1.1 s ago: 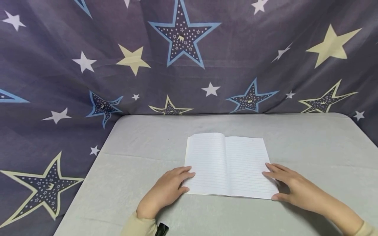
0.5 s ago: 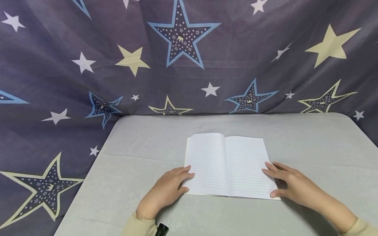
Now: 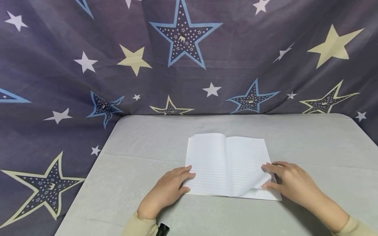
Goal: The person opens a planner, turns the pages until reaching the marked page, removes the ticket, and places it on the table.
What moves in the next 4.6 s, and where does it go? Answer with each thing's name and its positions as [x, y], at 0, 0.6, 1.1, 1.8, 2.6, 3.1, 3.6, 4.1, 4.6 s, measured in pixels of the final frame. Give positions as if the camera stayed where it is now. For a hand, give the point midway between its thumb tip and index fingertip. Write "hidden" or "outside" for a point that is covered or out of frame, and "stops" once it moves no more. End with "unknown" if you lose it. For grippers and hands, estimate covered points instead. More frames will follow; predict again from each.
right hand: [259, 175] [242, 167] [222, 187] [228, 195] [264, 184] [260, 180] [257, 161] [228, 171] [222, 190]

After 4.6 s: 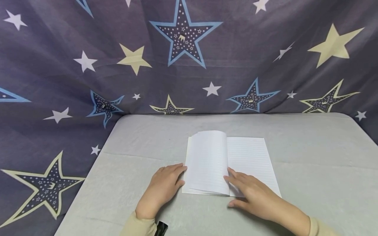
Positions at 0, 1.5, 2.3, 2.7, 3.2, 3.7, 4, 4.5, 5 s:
left hand: [182, 174] [191, 180] unknown
right hand: [222, 189] [263, 185] [258, 177] [261, 168] [256, 168] [247, 158] [232, 158] [211, 179] [211, 185]

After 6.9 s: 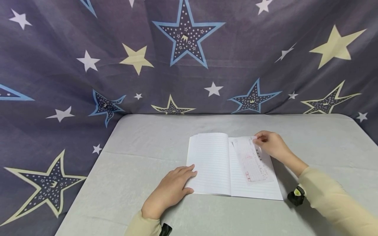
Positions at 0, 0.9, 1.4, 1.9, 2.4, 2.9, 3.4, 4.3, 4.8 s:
paper ticket with red print: [253, 160] [294, 150] stops
right hand: [250, 139] [287, 128] [291, 133] [291, 136] [286, 142] [266, 172] [265, 180] stops

